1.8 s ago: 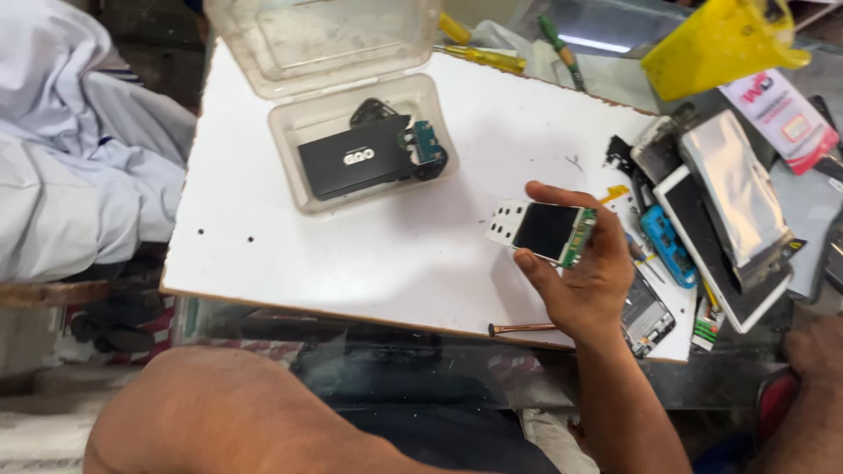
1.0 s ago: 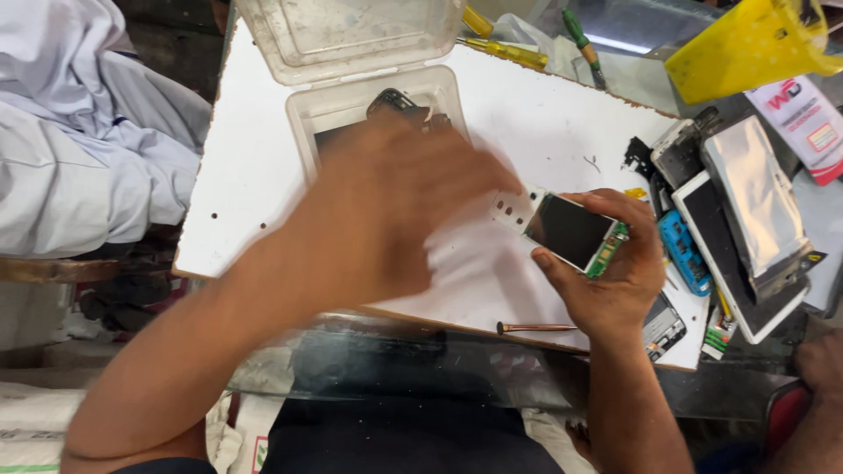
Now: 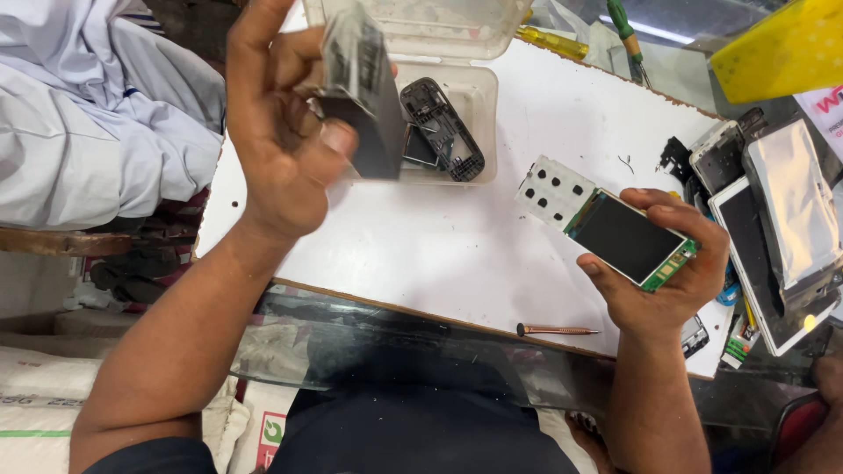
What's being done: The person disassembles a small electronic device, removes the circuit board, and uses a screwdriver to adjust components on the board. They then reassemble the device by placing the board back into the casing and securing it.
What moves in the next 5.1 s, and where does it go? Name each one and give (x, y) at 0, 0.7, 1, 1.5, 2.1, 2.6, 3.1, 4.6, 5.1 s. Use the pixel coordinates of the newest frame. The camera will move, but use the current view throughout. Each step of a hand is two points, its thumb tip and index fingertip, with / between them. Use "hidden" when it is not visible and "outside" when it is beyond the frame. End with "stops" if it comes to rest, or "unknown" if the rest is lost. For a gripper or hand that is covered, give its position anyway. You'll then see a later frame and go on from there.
black cardboard box with white logo: (358, 99) (484, 286) (495, 306) (492, 301) (486, 302) (512, 292) (508, 277) (485, 256) (469, 274)
green phone board with screen and speaker: (607, 224) (635, 319) (606, 343) (593, 342) (673, 315) (640, 264) (579, 260) (555, 262) (530, 299)
stack of blue and green circuit boards: hidden (498, 287) (506, 307) (509, 299) (500, 301) (520, 293) hidden (509, 254) (499, 285)
left hand: (377, 147)/(324, 17) (479, 303)/(501, 260) (481, 315)/(514, 279) (485, 323)/(539, 264) (487, 324)/(509, 276) (496, 303)/(514, 262) (510, 295)/(510, 241) (489, 293)/(530, 199) (455, 295)/(527, 228)
right hand: (580, 257)/(662, 216) (620, 348)/(703, 296) (572, 365)/(639, 311) (560, 358)/(682, 335) (653, 336)/(774, 289) (663, 261)/(773, 271) (556, 281)/(640, 267) (538, 299)/(614, 276) (531, 310)/(561, 292)

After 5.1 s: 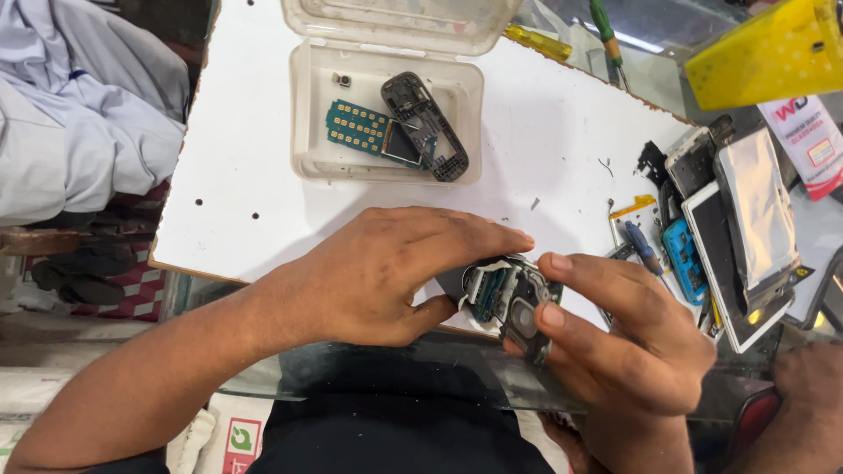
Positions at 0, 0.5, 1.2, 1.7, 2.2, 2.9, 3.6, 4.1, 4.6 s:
black cardboard box with white logo: (461, 283) (452, 273) (445, 268) (449, 254) (446, 255) (460, 247) (461, 249) (462, 252) (468, 252)
green phone board with screen and speaker: (524, 309) (524, 289) (534, 287) (687, 301) (720, 259) (672, 303) (670, 309) (610, 307) (579, 293)
stack of blue and green circuit boards: (490, 292) (488, 280) (495, 283) (533, 268) (524, 260) (526, 262) (521, 269) (513, 246) (523, 243)
left hand: (444, 303)/(521, 236) (449, 313)/(515, 214) (435, 296)/(489, 228) (443, 289)/(493, 204) (433, 292)/(484, 201) (439, 297)/(500, 265) (437, 297)/(491, 265) (441, 286)/(483, 265) (455, 278)/(495, 265)
right hand: (524, 320)/(557, 303) (496, 313)/(553, 278) (513, 310)/(552, 287) (687, 329)/(802, 271) (758, 307)/(814, 246) (701, 328)/(805, 294) (688, 335)/(781, 328) (618, 335)/(700, 349) (587, 313)/(654, 320)

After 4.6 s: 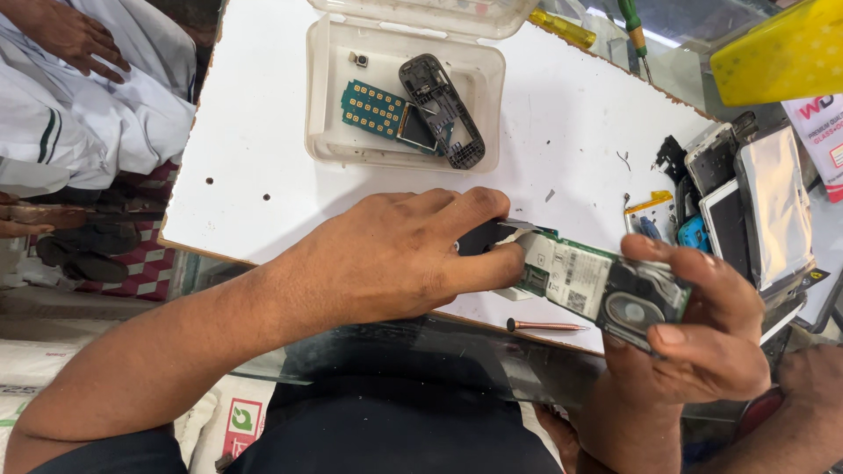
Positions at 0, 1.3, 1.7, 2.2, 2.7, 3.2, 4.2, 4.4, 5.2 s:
black cardboard box with white logo: (479, 241) (485, 241) (484, 243) (486, 241) (493, 242) (487, 243) (457, 227) (425, 190) (446, 180)
green phone board with screen and speaker: (593, 286) (564, 277) (563, 287) (572, 317) (563, 320) (549, 303) (562, 224) (543, 169) (543, 166)
stack of blue and green circuit boards: (537, 233) hidden hidden hidden hidden hidden (544, 184) hidden hidden
left hand: (465, 266)/(507, 255) (464, 278)/(512, 257) (470, 271)/(504, 259) (483, 274)/(494, 262) (488, 272)/(493, 260) (484, 269)/(499, 262) (461, 254)/(504, 180) (436, 212)/(475, 141) (425, 190)/(474, 134)
right hand: (600, 306)/(670, 316) (559, 319)/(594, 272) (565, 323)/(616, 290) (572, 342)/(654, 337) (562, 347)/(646, 333) (535, 325)/(586, 310) (565, 289)/(664, 200) (564, 269)/(645, 186) (532, 219)/(619, 147)

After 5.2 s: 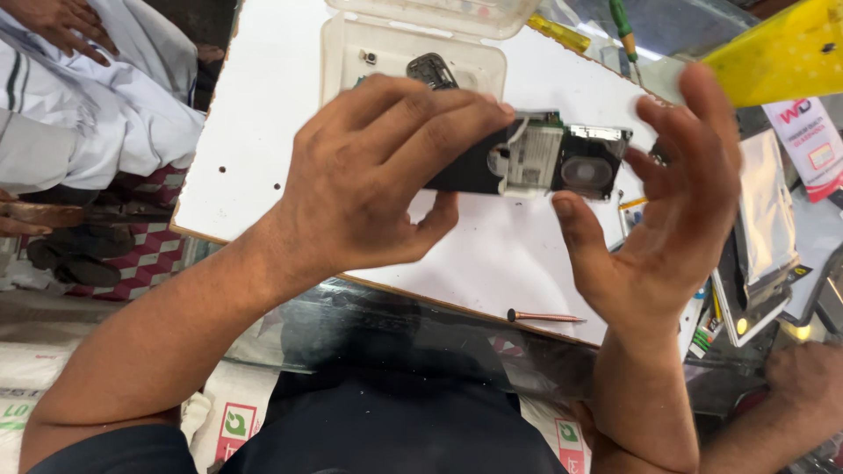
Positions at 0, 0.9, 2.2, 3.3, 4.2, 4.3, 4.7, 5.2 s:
black cardboard box with white logo: (468, 163) (466, 193) (404, 126) (387, 93) stops
green phone board with screen and speaker: (556, 158) (484, 246) stops
stack of blue and green circuit boards: hidden (516, 200) (549, 179) (502, 223) (504, 228) (507, 228) (526, 226) (526, 226)
left hand: (443, 176)/(500, 116) (452, 198)/(517, 162) (391, 148)/(441, 101) (496, 246)/(511, 180) (493, 255)/(513, 177) (493, 256)/(513, 178) (490, 256)/(512, 179) (491, 253)/(516, 190)
right hand: (549, 203)/(636, 132) (538, 260)/(569, 202) (592, 205)/(589, 175) (540, 239)/(549, 208) (518, 261)/(543, 214) (530, 252)/(551, 207) (579, 230)/(588, 194) (590, 229)/(579, 206)

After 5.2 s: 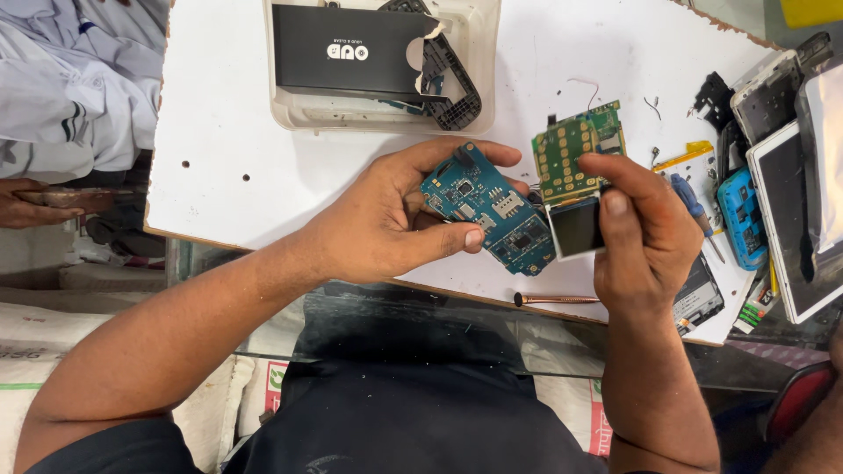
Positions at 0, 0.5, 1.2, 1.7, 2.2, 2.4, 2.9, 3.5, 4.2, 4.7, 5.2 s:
stack of blue and green circuit boards: (529, 198) (534, 201) (532, 203) (534, 204) (524, 207) (519, 210) (493, 215) (486, 206) (500, 203) (510, 223) (503, 208)
left hand: (482, 235)/(512, 156) (483, 244)/(506, 171) (484, 252)/(499, 162) (480, 263)/(508, 169) (484, 265)/(500, 175) (484, 268)/(500, 177) (489, 263)/(503, 146) (483, 264)/(502, 143) (480, 260)/(505, 134) (478, 264)/(514, 149) (487, 254)/(508, 150)
right hand: (612, 195)/(599, 168) (580, 210)/(591, 187) (556, 221)/(576, 181) (592, 206)/(626, 167) (583, 214)/(617, 133) (549, 215)/(566, 155) (526, 217)/(546, 183) (505, 244)/(507, 190) (498, 251)/(522, 197) (516, 260)/(557, 217) (487, 260)/(527, 202)

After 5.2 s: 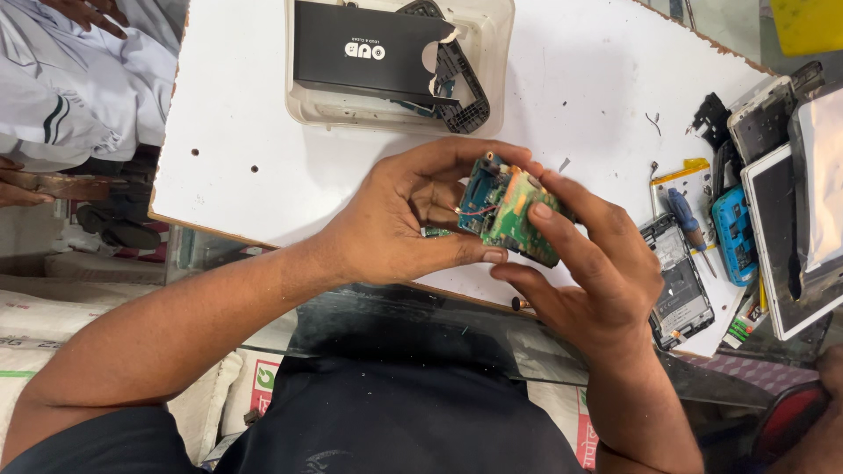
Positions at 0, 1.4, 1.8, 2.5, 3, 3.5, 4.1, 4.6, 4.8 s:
black cardboard box with white logo: (367, 50) (423, 109) (466, 240) (446, 196) (439, 168) (434, 163) (437, 192) (434, 189) (454, 179)
stack of blue and green circuit boards: (511, 211) (625, 197) (742, 208) (623, 86) (631, 74) (619, 127) (573, 135) (529, 136) (480, 163)
left hand: (494, 254)/(519, 155) (412, 160)/(461, 121) (458, 229)/(489, 197) (461, 213)/(499, 144) (480, 207)/(504, 132) (466, 203)/(453, 169) (468, 231)/(437, 156) (467, 219)/(434, 143) (474, 228)/(436, 145)
right hand: (492, 261)/(536, 205) (600, 227)/(624, 173) (727, 255)/(765, 159) (558, 151)/(615, 100) (573, 128)/(644, 85) (564, 153)/(683, 101) (520, 180)/(606, 120) (475, 186)/(558, 86) (502, 187)/(542, 90)

